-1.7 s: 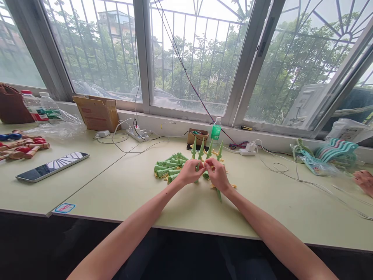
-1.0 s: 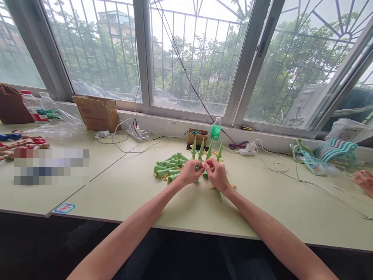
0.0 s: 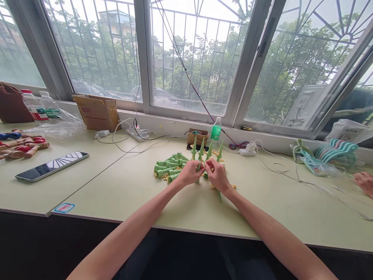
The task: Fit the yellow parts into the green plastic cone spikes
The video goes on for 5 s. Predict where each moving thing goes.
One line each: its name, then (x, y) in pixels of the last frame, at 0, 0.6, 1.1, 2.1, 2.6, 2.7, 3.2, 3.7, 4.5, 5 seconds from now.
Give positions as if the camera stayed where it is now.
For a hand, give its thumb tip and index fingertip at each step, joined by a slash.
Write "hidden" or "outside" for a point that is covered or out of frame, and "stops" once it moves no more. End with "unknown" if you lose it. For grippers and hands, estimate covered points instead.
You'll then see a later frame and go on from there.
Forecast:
green plastic cone spike: (198, 168) (199, 168) (199, 168) (199, 168) (199, 168) (199, 168) (199, 168) (195, 162) (193, 159) (192, 159)
left hand: (204, 169)/(201, 174) (204, 169)/(201, 175) (204, 170)/(201, 175) (204, 171)/(198, 175) (204, 171)/(197, 175) (204, 171)/(197, 175) (205, 169)/(200, 176) (204, 160)/(201, 167) (201, 158)/(198, 165) (200, 157)/(198, 164)

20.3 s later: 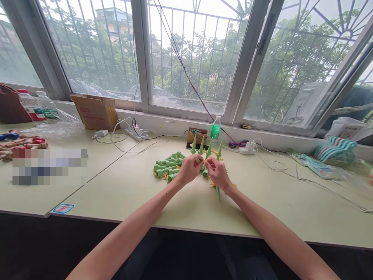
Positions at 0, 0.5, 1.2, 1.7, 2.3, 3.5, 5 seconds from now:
left hand: (204, 162)/(204, 163) (203, 163)/(203, 166) (203, 163)/(202, 167) (203, 164)/(202, 166) (203, 161)/(202, 164) (203, 163)/(201, 165) (202, 153)/(202, 162)
right hand: (206, 162)/(206, 166) (206, 163)/(208, 170) (205, 164)/(206, 170) (205, 165)/(208, 173) (204, 164)/(207, 172) (205, 165)/(207, 171) (201, 167)/(207, 175)

